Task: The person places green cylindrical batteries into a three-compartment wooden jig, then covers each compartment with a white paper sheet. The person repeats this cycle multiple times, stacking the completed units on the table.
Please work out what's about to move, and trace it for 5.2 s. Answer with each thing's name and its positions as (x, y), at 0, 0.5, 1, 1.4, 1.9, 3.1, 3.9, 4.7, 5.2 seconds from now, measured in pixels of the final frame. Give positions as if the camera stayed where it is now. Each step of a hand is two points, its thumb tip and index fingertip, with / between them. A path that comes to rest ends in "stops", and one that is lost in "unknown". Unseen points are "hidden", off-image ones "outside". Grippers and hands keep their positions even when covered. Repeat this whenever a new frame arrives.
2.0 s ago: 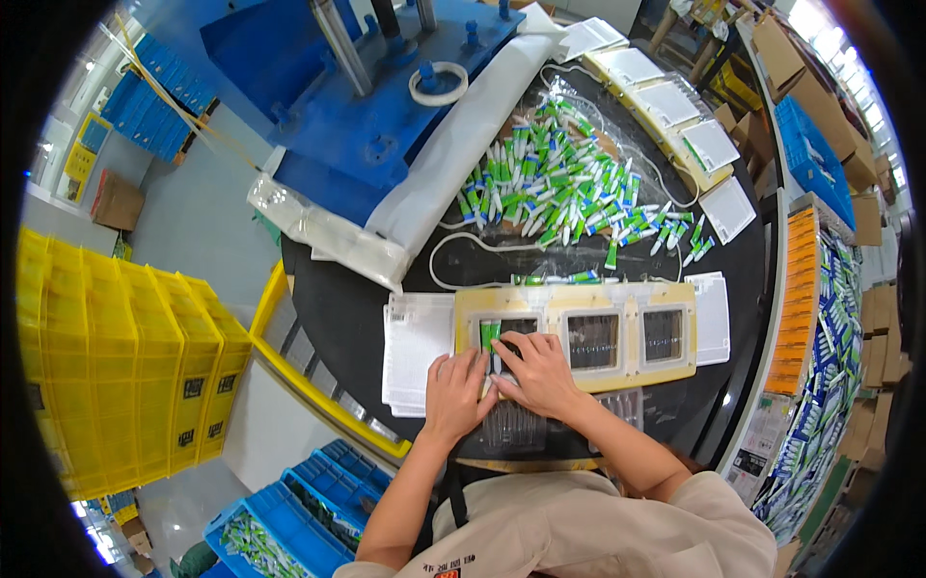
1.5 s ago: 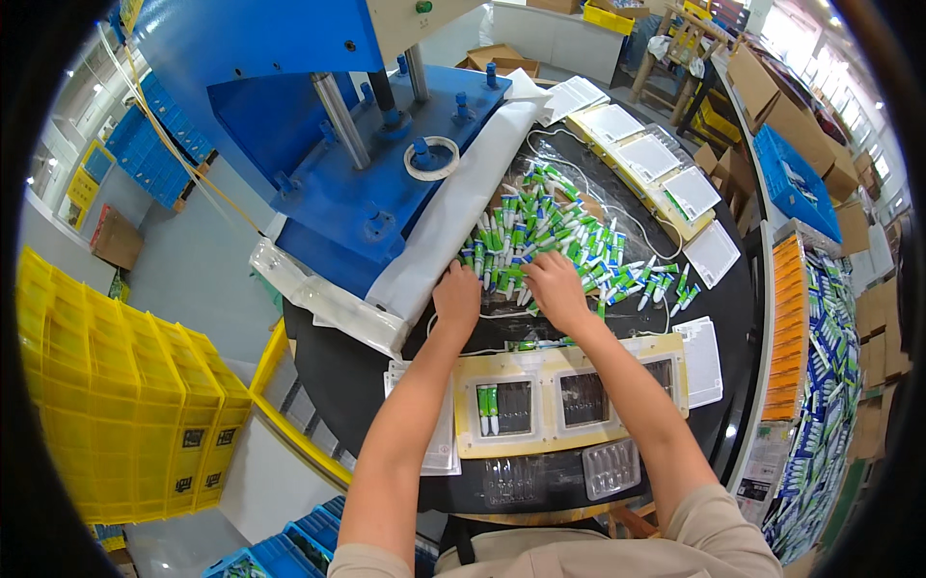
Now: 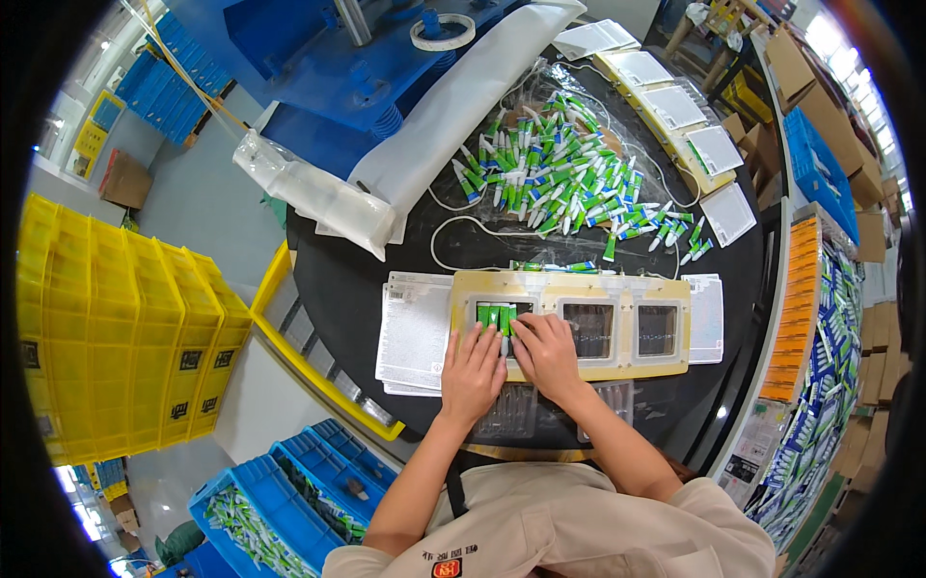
green and white tube: hidden hidden hidden hidden hidden hidden (538, 226) (519, 322) (521, 324)
left hand: (502, 358)/(499, 336) (508, 361)/(509, 330) (498, 363)/(495, 331) (496, 362)/(496, 332) (498, 363)/(504, 333) (495, 369)/(493, 327) (496, 348)/(495, 321) (501, 368)/(507, 331) (514, 376)/(515, 331)
right hand: (517, 341)/(516, 322) (518, 344)/(518, 327) (513, 344)/(515, 325) (513, 344)/(514, 327) (508, 343)/(519, 317) (508, 341)/(508, 322) (559, 229)/(550, 221) (519, 344)/(526, 323) (583, 299)/(587, 296)

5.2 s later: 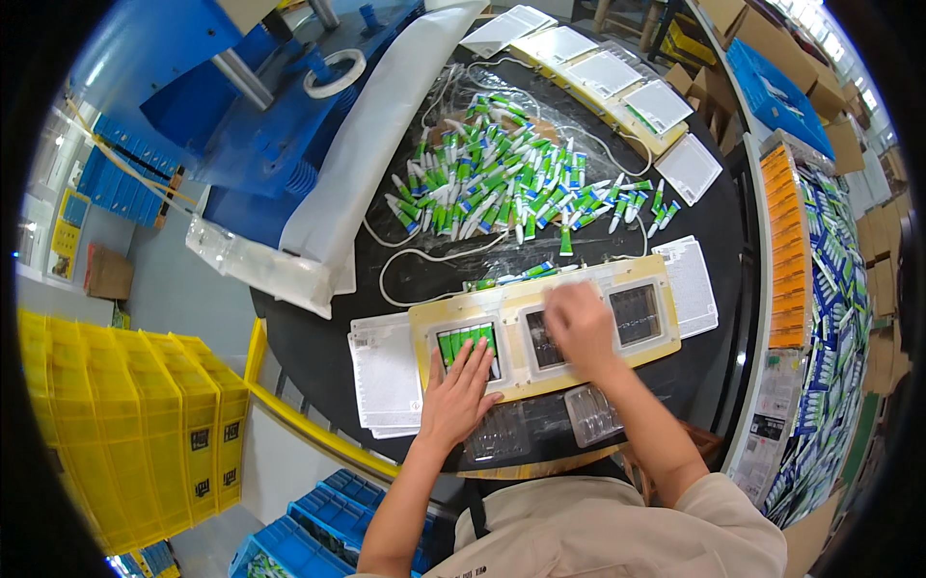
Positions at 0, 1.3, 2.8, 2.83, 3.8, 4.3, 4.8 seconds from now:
green and white tube: hidden (590, 274) (557, 326) (558, 325) (556, 330) stops
left hand: (499, 395)/(488, 351) (555, 346)/(540, 353) (540, 386)/(535, 349) (540, 386)/(535, 349) (541, 389)/(535, 349) (535, 355)/(528, 324) (520, 238)/(501, 239)
right hand: (547, 303)/(550, 299) (603, 286)/(601, 269) (550, 365)/(548, 345) (549, 364)/(550, 345) (557, 355)/(562, 344) (588, 279)/(591, 267) (610, 311)/(607, 296)

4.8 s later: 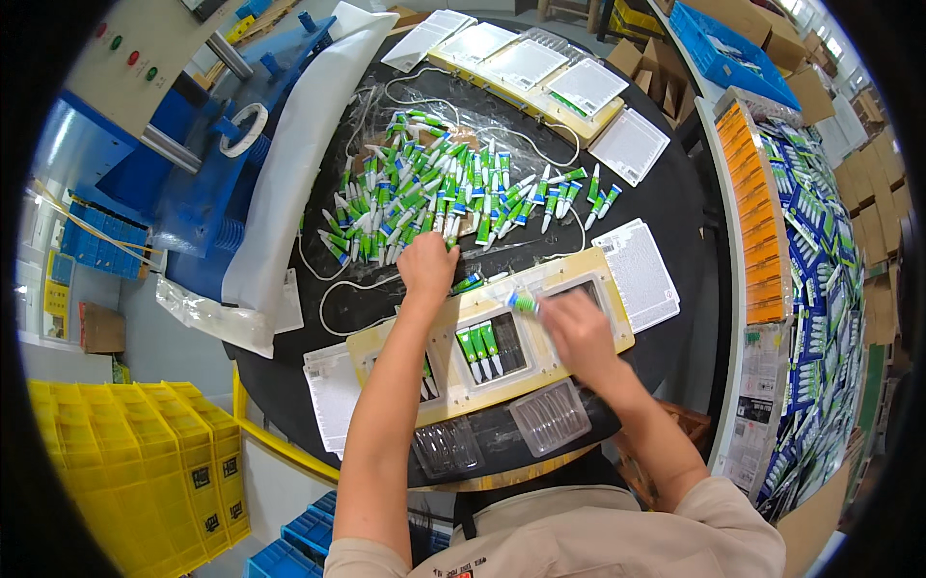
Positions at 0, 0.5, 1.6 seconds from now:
green and white tube: (527, 305) (517, 327) (510, 332)
green and white tube: (450, 238) (458, 341) (501, 333)
left hand: (455, 250)/(437, 254) (464, 344)/(464, 331) (518, 362)/(513, 345)
right hand: (548, 315)/(541, 300) (534, 357)/(521, 336) (537, 360)/(532, 348)

